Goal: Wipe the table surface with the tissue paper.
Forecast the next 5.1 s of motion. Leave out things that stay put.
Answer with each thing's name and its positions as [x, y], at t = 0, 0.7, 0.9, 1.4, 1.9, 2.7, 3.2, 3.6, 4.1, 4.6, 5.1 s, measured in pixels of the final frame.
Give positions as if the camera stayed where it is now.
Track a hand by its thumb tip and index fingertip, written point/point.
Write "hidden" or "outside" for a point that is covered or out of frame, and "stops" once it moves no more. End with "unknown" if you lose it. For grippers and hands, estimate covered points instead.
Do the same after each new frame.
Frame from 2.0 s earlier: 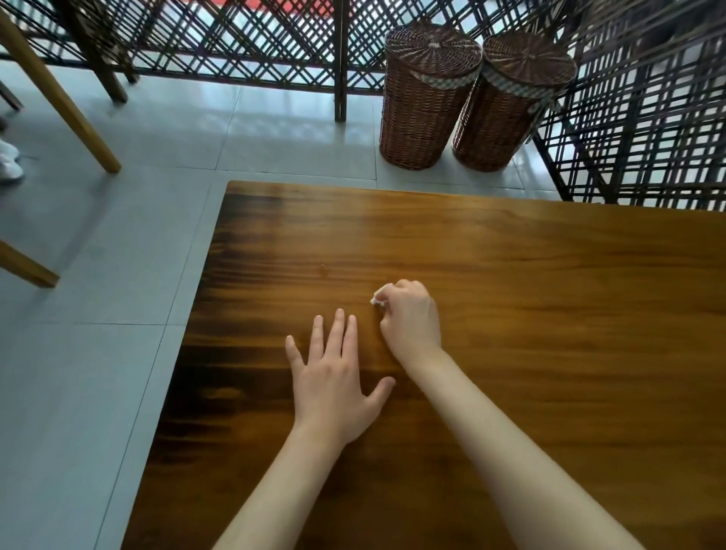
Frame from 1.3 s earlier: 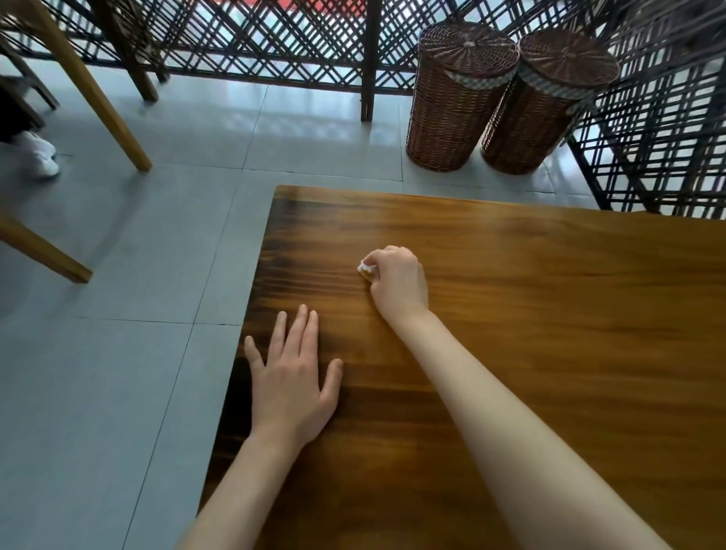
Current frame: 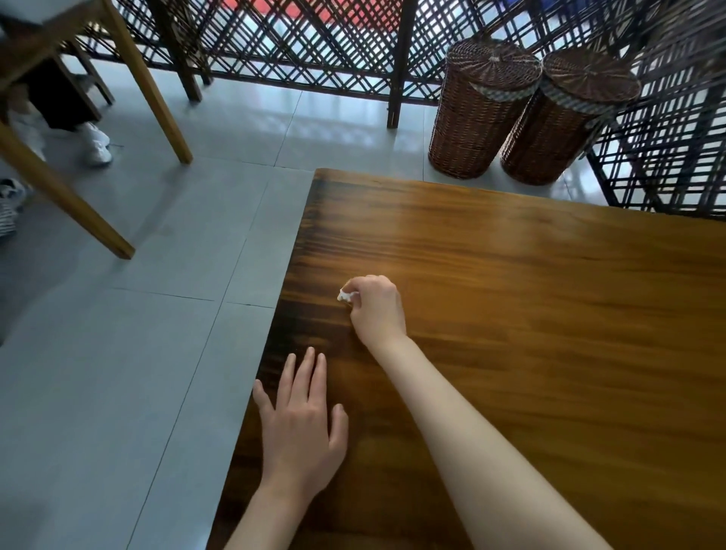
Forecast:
crumpled tissue wad: [347, 296] [357, 385] [361, 415] [418, 358] [379, 419] [388, 407] [394, 311] [315, 373] [411, 320] [426, 357] [430, 369]
left hand: [344, 411]/[325, 371] [352, 472]/[331, 425] [355, 477]/[335, 427] [358, 475]/[336, 412] [356, 476]/[335, 416] [345, 437]/[322, 392] [345, 436]/[324, 392] [342, 436]/[323, 398] [344, 434]/[323, 391] stops
right hand: [356, 293]/[345, 286] [363, 392]/[348, 385] [365, 424]/[350, 416] [432, 358]/[420, 346] [394, 422]/[373, 415] [396, 406]/[389, 401] [404, 309]/[397, 304] [320, 365]/[313, 361] [427, 318]/[413, 309] [442, 357]/[422, 346] [440, 362]/[441, 360]

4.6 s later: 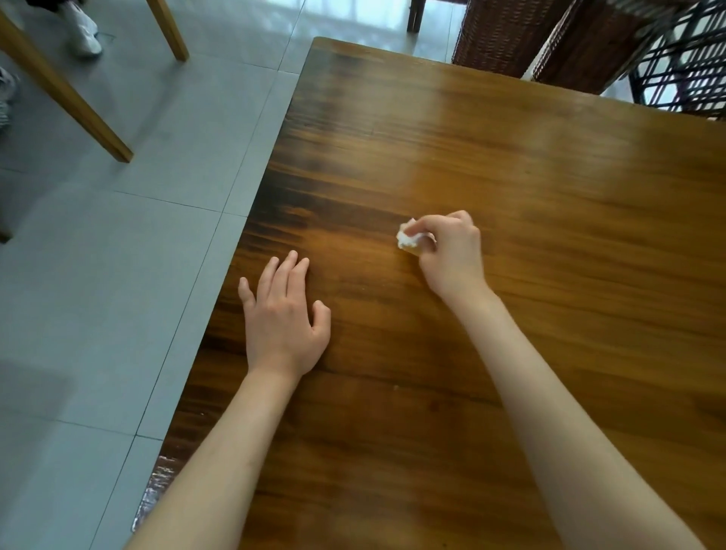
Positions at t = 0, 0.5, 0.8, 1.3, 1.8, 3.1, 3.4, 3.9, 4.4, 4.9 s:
crumpled tissue wad: [410, 236] [413, 249] [414, 254] [471, 203] [372, 306] [525, 396] [442, 413] [490, 316] [466, 301] [414, 380]
left hand: [321, 297]/[306, 262] [321, 297]/[305, 262] [322, 297]/[304, 262] [321, 299]/[305, 263] [322, 297]/[305, 261] [359, 379]/[361, 335] [347, 403]/[352, 358] [349, 403]/[353, 358] [328, 385]/[320, 335] [306, 420]/[302, 365]
right hand: [425, 236]/[407, 225] [423, 241]/[425, 242] [418, 251]/[419, 240] [476, 203]/[476, 198] [384, 305]/[379, 301] [534, 401]/[531, 386] [451, 417]/[443, 404] [505, 319]/[499, 305] [482, 300]/[471, 291] [427, 383]/[419, 372]

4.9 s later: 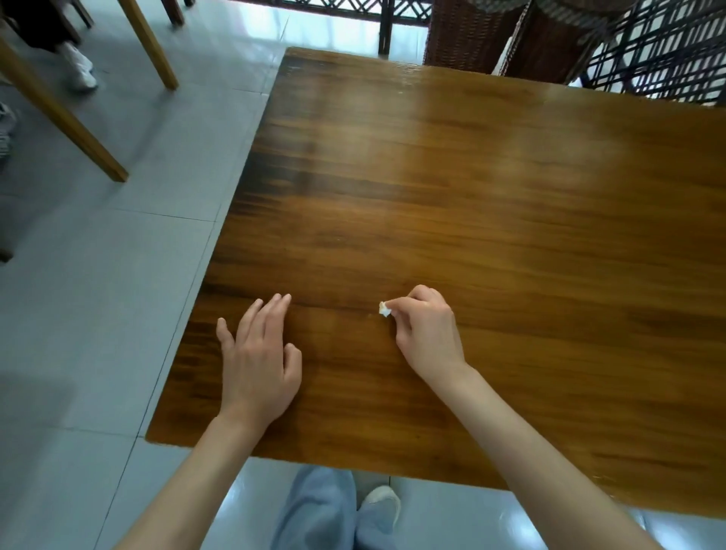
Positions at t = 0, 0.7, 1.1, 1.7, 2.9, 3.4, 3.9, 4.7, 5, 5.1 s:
crumpled tissue wad: [385, 308] [314, 317] [306, 355] [389, 358] [321, 448] [512, 399] [686, 392] outside outside outside
left hand: [293, 343]/[288, 300] [280, 343]/[278, 302] [281, 344]/[281, 305] [278, 340]/[278, 301] [316, 338]/[339, 320] [506, 359]/[515, 366] [680, 356]/[686, 377] outside outside outside
right hand: [395, 309]/[389, 302] [324, 322]/[318, 313] [318, 359]/[311, 352] [397, 362]/[397, 350] [310, 398]/[305, 391] [508, 384]/[507, 383] [671, 375]/[674, 371] outside outside outside

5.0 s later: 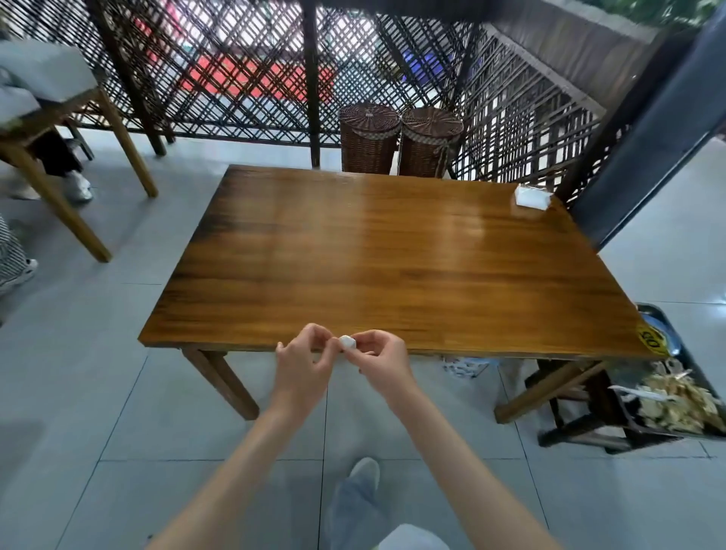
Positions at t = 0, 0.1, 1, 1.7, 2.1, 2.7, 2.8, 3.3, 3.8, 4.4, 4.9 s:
crumpled tissue wad: [347, 342] [347, 342] [370, 253] [370, 244] [360, 252] [381, 264] [388, 265] [475, 288] [632, 328] [718, 350] outside
left hand: [339, 336]/[336, 343] [339, 337]/[335, 344] [368, 240]/[368, 242] [355, 264]/[337, 241] [355, 265]/[337, 242] [350, 253]/[345, 246] [354, 252]/[351, 247] [413, 257]/[416, 252] [575, 291]/[579, 286] [675, 310]/[676, 307] [711, 298]/[708, 294]
right hand: [338, 343]/[347, 341] [338, 343]/[346, 342] [371, 239]/[373, 242] [373, 230]/[372, 230] [367, 231]/[363, 234] [380, 244]/[382, 240] [387, 243]/[389, 240] [478, 266]/[481, 268] [652, 311]/[659, 312] outside outside

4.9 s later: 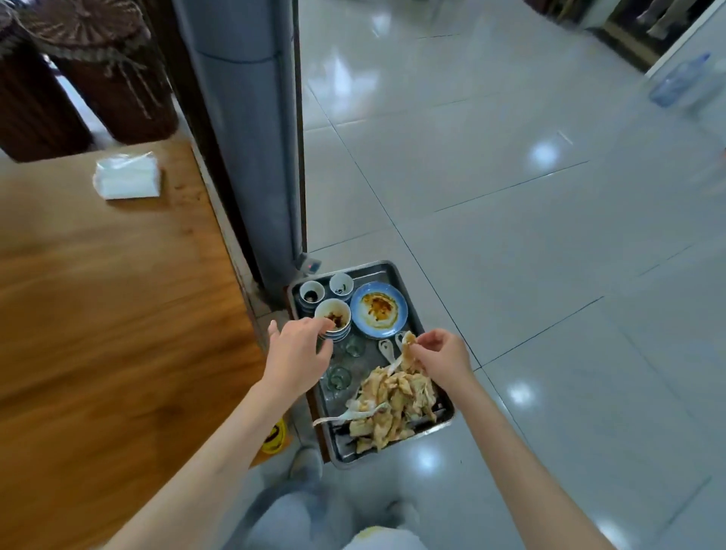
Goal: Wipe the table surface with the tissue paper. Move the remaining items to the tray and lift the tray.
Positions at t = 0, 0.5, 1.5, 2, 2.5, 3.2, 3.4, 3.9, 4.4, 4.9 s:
crumpled tissue wad: [410, 349] [419, 347] [400, 380] [409, 365] stops
left hand: [328, 334]/[333, 320] [360, 343]/[358, 333] [352, 385]/[349, 376] [352, 391]/[350, 380] [357, 374]/[353, 365] [390, 375]/[379, 371] [380, 371]/[365, 367] [348, 336]/[332, 332] [298, 295]/[279, 297] [295, 317]/[277, 319]
right hand: [405, 344]/[413, 343] [421, 342]/[425, 340] [405, 380]/[404, 377] [411, 373]/[408, 366] [403, 337]/[398, 328] [399, 326]/[389, 321] [388, 322]/[376, 318] [304, 263]/[289, 256] [202, 207]/[192, 197] [165, 206]/[133, 195]

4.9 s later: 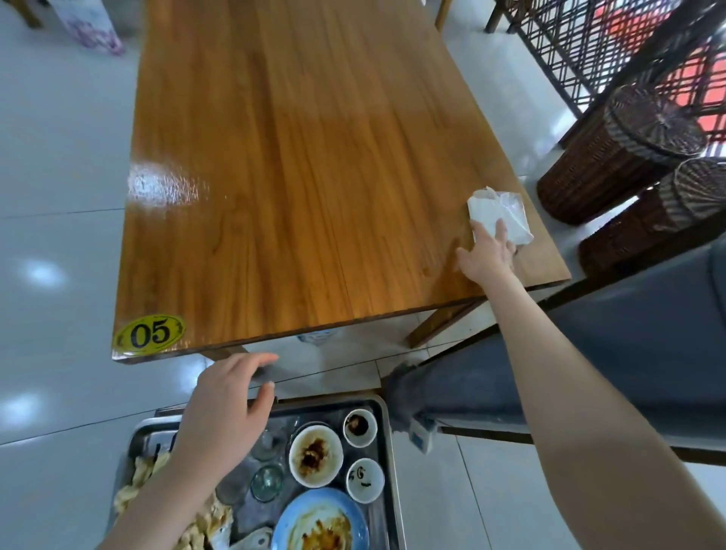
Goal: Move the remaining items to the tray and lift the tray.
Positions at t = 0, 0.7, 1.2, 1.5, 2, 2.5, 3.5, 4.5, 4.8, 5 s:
white tissue pack in plastic wrap: [499, 215] [458, 218] [340, 353] [313, 448] [305, 499] [262, 526] [247, 547] outside stops
left hand: [270, 386]/[276, 360] [258, 397]/[265, 369] [208, 479]/[217, 449] outside/[183, 523] outside/[176, 546] outside/[174, 546] outside/[166, 545] [151, 546]/[144, 502] [135, 533]/[94, 519] [141, 525]/[111, 521]
right hand: [461, 250]/[473, 221] [454, 249]/[453, 229] [348, 406]/[335, 383] [309, 513]/[297, 484] outside/[286, 531] outside outside [394, 505]/[399, 495] [391, 502]/[406, 485] [390, 500]/[397, 487]

